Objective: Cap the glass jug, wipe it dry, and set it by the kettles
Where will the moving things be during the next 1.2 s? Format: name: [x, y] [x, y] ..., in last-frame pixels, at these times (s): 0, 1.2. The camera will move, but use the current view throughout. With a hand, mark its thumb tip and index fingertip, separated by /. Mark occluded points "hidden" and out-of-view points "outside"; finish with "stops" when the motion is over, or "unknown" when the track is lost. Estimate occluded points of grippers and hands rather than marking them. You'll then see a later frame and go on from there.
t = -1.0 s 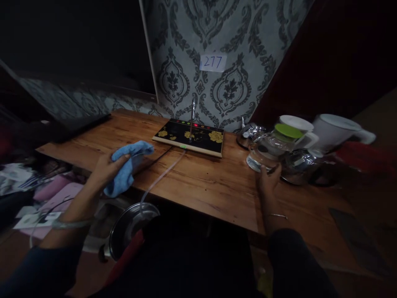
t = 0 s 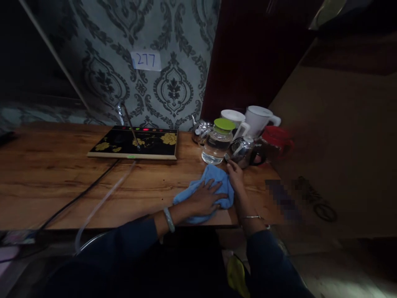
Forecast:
blue cloth: [208, 192] [231, 181]
left hand: [219, 206]/[227, 196] [240, 191]/[247, 184]
right hand: [228, 163]/[227, 160] [249, 177]/[245, 170]

